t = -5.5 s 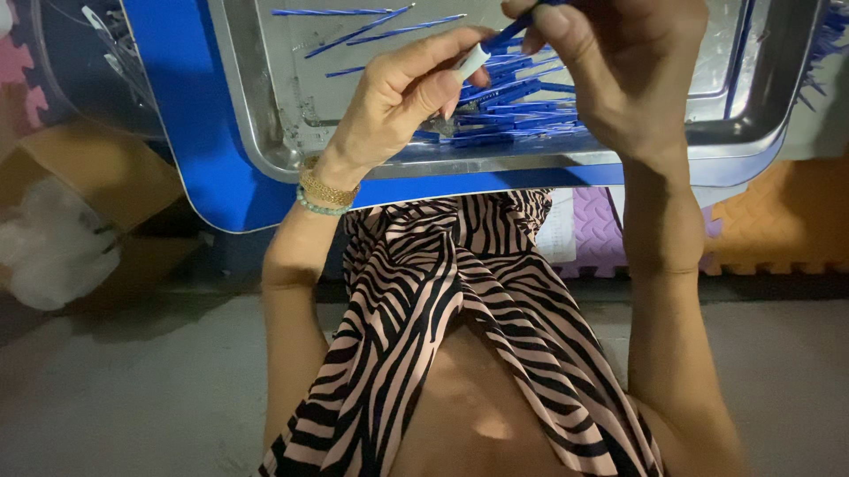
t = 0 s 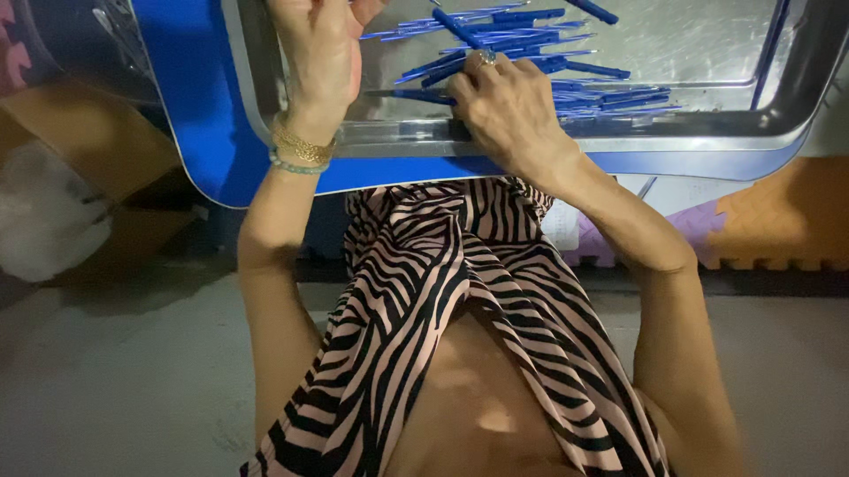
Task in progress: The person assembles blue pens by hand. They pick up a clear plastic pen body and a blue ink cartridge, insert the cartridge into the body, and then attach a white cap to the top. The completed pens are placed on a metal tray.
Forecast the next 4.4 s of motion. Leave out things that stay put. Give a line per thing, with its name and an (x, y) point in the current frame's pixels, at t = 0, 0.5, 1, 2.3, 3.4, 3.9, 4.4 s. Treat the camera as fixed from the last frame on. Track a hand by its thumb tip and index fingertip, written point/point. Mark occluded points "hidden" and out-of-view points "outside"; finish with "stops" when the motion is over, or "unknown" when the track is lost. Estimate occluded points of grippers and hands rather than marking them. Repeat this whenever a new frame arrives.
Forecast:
small metal spring: hidden (476, 33) (482, 4) outside hidden hidden hidden
right hand: (463, 83)/(465, 81) (480, 34)/(473, 27) (483, 12)/(485, 0) (484, 10)/(491, 12) (471, 18)/outside outside outside

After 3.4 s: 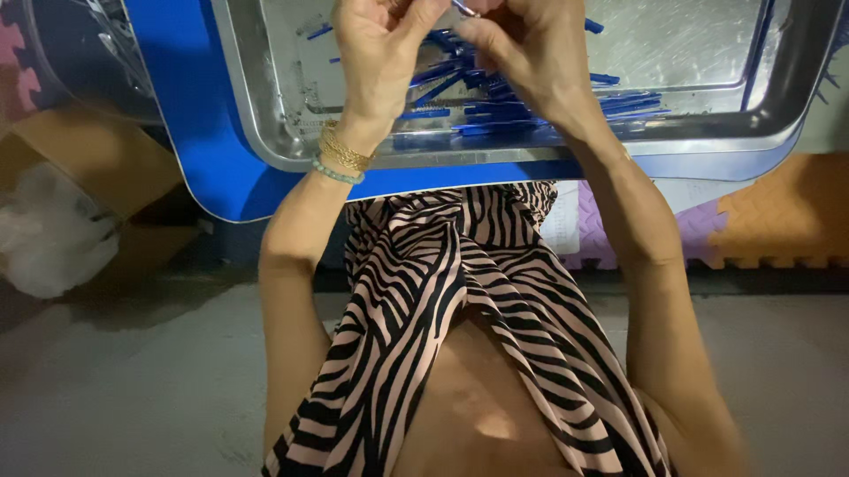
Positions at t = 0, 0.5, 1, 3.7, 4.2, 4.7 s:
blue ink cartridge: (459, 7) outside outside hidden hidden hidden
left hand: outside outside/(404, 6) outside unknown
right hand: (460, 33)/(465, 15) (475, 2)/(492, 6) (454, 13)/(461, 6) (466, 18)/(459, 0) unknown

